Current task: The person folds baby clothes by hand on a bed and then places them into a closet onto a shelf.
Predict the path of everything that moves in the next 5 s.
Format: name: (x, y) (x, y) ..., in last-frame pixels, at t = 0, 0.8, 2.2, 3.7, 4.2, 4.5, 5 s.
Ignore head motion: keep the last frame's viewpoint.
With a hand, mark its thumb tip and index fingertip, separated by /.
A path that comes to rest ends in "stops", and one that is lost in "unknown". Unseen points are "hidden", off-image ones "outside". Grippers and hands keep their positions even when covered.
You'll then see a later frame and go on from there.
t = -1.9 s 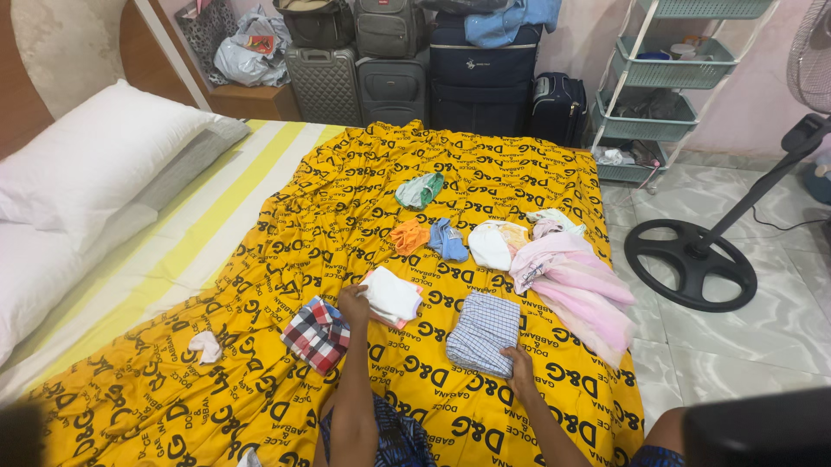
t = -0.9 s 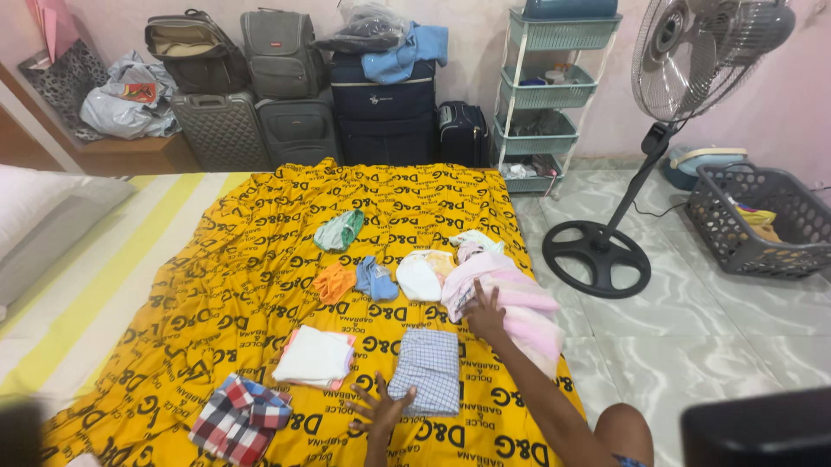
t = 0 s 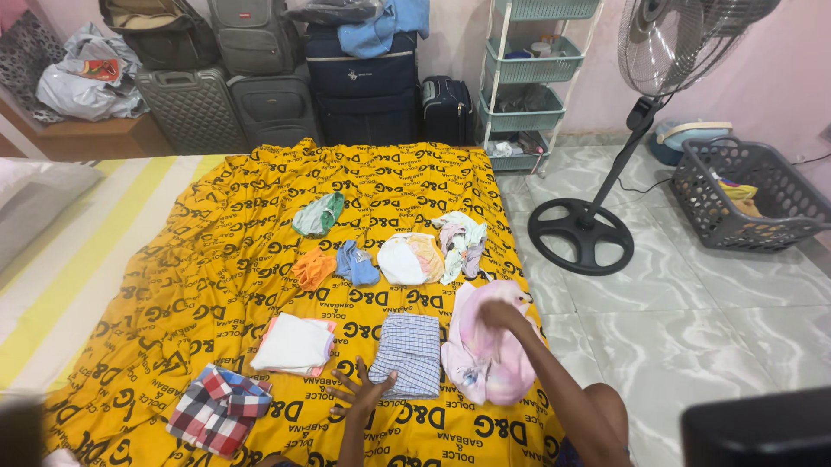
pale green and lilac baby clothes: (461, 243) (465, 244) (345, 430) outside stops
small pale pink garment: hidden hidden (450, 252) (450, 252) (450, 252) (450, 252) (416, 247)
left hand: (400, 369)/(356, 356) (399, 370)/(354, 358) (320, 425)/(324, 394) (235, 449)/(238, 438) (374, 385)/(362, 356) (369, 384)/(365, 350) (366, 376)/(367, 350)
right hand: (476, 318)/(478, 316) (473, 249)/(465, 243) (422, 368)/(427, 350) (391, 418)/(382, 369) (398, 380)/(382, 361) (423, 279)/(418, 267) (386, 266)/(391, 243)

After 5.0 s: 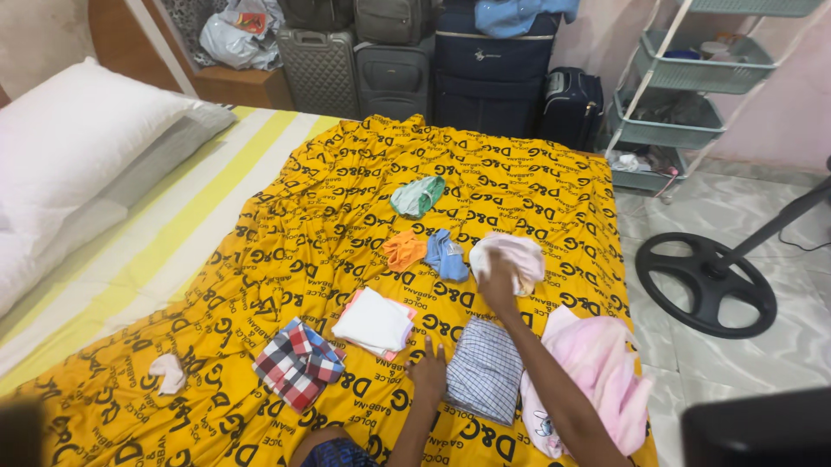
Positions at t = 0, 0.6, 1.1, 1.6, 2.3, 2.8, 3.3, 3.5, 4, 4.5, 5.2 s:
small pale pink garment: (515, 256) (448, 254) (448, 254) (443, 244) (426, 231) (398, 296) (254, 433) outside outside outside outside
small blue garment: (445, 256) (445, 256) (445, 256) (444, 262) (420, 252) (393, 337) (280, 443) outside hidden hidden outside
small orange garment: (404, 250) (404, 250) (404, 250) (401, 252) (391, 248) hidden hidden hidden hidden outside outside
small green patterned garment: (417, 196) (417, 196) (417, 196) (417, 196) (417, 203) (424, 289) hidden hidden hidden outside outside
left hand: (433, 372)/(438, 346) (433, 364)/(439, 339) (458, 280)/(439, 270) (442, 248)/(429, 232) (432, 250)/(417, 230) (395, 313)/(387, 289) (269, 418)/(251, 383) outside/(166, 453) outside outside (252, 435)/(231, 430)
right hand: (479, 268)/(490, 245) (498, 292)/(504, 275) (497, 301)/(505, 279) (498, 301)/(507, 279) (504, 299)/(509, 282) (509, 303)/(509, 290) (466, 375)/(466, 343) stops

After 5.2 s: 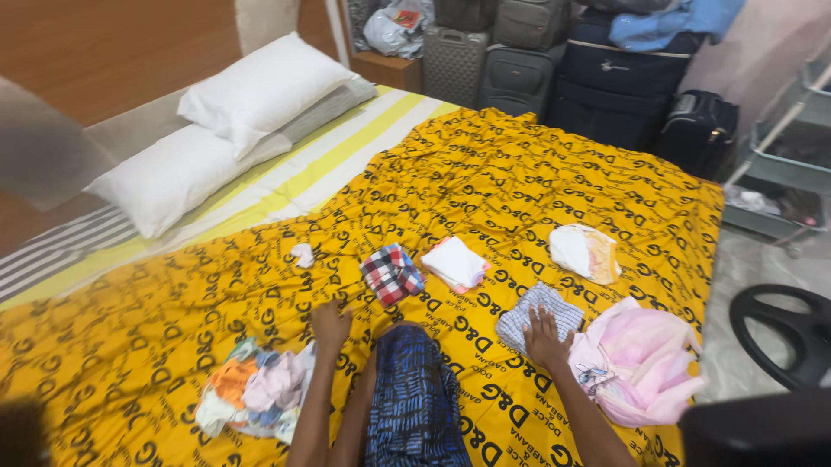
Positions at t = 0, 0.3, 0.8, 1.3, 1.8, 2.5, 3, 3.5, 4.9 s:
folded red plaid shirt: (392, 274) (392, 274) (398, 270) (440, 311) (430, 301) (412, 291) (415, 289) (424, 292) (799, 193)
folded white clothes stack: (454, 263) (454, 263) (454, 263) (454, 263) (454, 263) (453, 256) (456, 270) (601, 306) outside
left hand: (352, 308)/(339, 300) (383, 274)/(378, 272) (401, 268)/(403, 261) (423, 309)/(428, 299) (412, 303)/(423, 294) (401, 298)/(410, 289) (402, 296)/(410, 286) (418, 299)/(423, 288) (796, 180)/(789, 187)
right hand: (522, 322)/(529, 300) (524, 322)/(532, 301) (525, 324)/(532, 304) (553, 327)/(580, 317) (553, 329)/(580, 324) (453, 259)/(432, 259) (453, 279)/(457, 271) (627, 320)/(621, 308) outside

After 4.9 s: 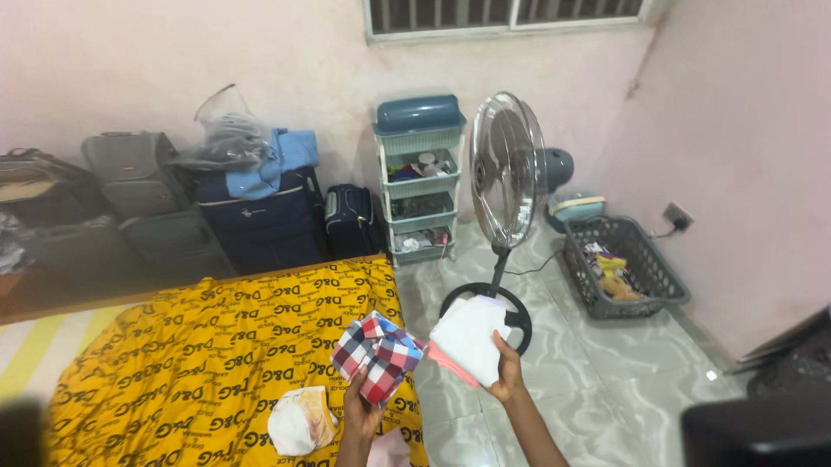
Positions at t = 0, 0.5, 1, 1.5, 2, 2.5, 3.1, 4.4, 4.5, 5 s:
folded red plaid shirt: (378, 355) (358, 330) (365, 357) (434, 424) outside outside outside outside outside outside
folded white clothes stack: (469, 339) (461, 296) (466, 303) (590, 393) outside outside outside hidden hidden hidden
left hand: (362, 369)/(369, 358) (345, 346)/(350, 333) (353, 379)/(358, 363) (428, 456)/(424, 424) outside outside outside outside outside outside
right hand: (498, 332)/(477, 325) (487, 286)/(468, 285) (491, 290)/(472, 292) (616, 368)/(579, 362) outside outside outside unknown

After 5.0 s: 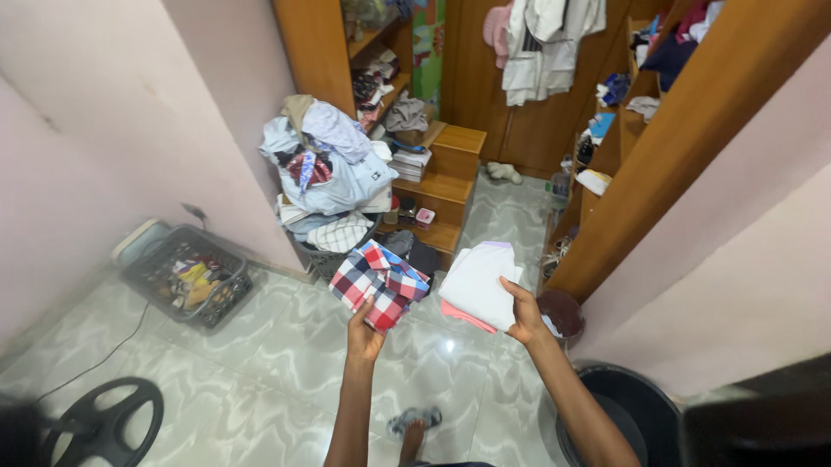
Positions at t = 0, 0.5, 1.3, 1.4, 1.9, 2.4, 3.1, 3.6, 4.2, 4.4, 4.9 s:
folded red plaid shirt: (379, 284) (384, 221) (453, 164) (453, 162) (455, 147) (464, 134) (470, 98) (479, 82) (496, 70) (500, 67) (518, 49)
folded white clothes stack: (480, 285) (479, 232) (522, 169) (522, 165) (527, 152) (530, 145) (524, 108) (528, 76) (543, 68) (547, 68) (567, 56)
left hand: (369, 298)/(373, 285) (374, 231)/(379, 224) (443, 175)/(445, 173) (444, 172)/(446, 170) (448, 158)/(448, 157) (457, 144)/(458, 144) (464, 106)/(464, 106) (474, 92)/(471, 92) (490, 78)/(488, 81) (494, 75)/(492, 78) (511, 56)/(513, 59)
right hand: (505, 279)/(487, 276) (499, 227)/(487, 225) (539, 165)/(528, 165) (540, 159)/(529, 160) (544, 145)/(532, 147) (546, 139)/(536, 141) (541, 100)/(530, 102) (545, 68)/(531, 72) (557, 59)/(544, 64) (563, 60)/(549, 64) (583, 49)/(571, 52)

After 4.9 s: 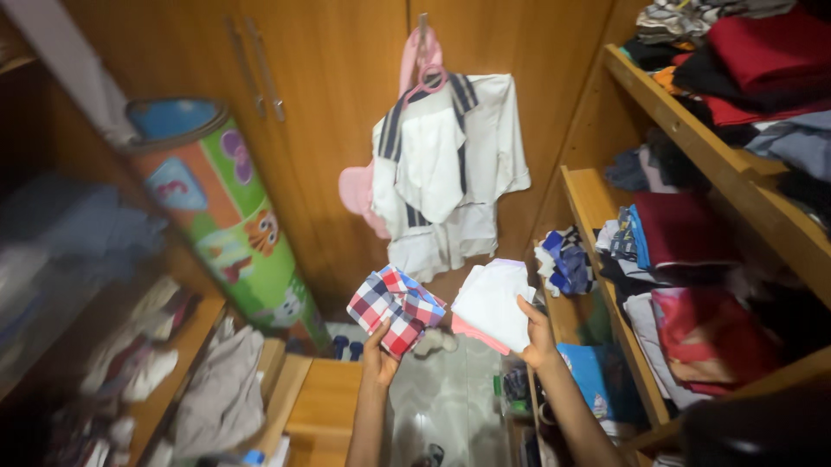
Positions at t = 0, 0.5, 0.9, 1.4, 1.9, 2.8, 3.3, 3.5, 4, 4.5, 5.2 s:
folded red plaid shirt: (396, 309) (431, 245) (506, 218) (573, 206) (601, 196) (601, 192) (590, 187) stops
folded white clothes stack: (493, 305) (539, 262) (628, 253) (666, 258) (705, 307) (715, 309) (719, 336) (720, 333) (701, 316) (711, 310) (683, 370)
left hand: (386, 320)/(392, 308) (421, 250)/(429, 243) (486, 214)/(501, 213) (556, 201)/(569, 202) (596, 200)/(583, 181) (600, 195)/(583, 175) (595, 205)/(574, 182) (613, 249)/(617, 239) (650, 291)/(662, 308) (691, 297)/(701, 317) (726, 306)/(755, 292)
right hand: (523, 298)/(500, 292) (568, 268)/(552, 259) (654, 266)/(642, 254) (691, 267)/(681, 261) (716, 318)/(707, 302) (747, 325)/(727, 310) (727, 347)/(723, 347) (726, 339)/(721, 351) (715, 332)/(741, 368) (670, 291)/(726, 308) (675, 380)/(695, 390)

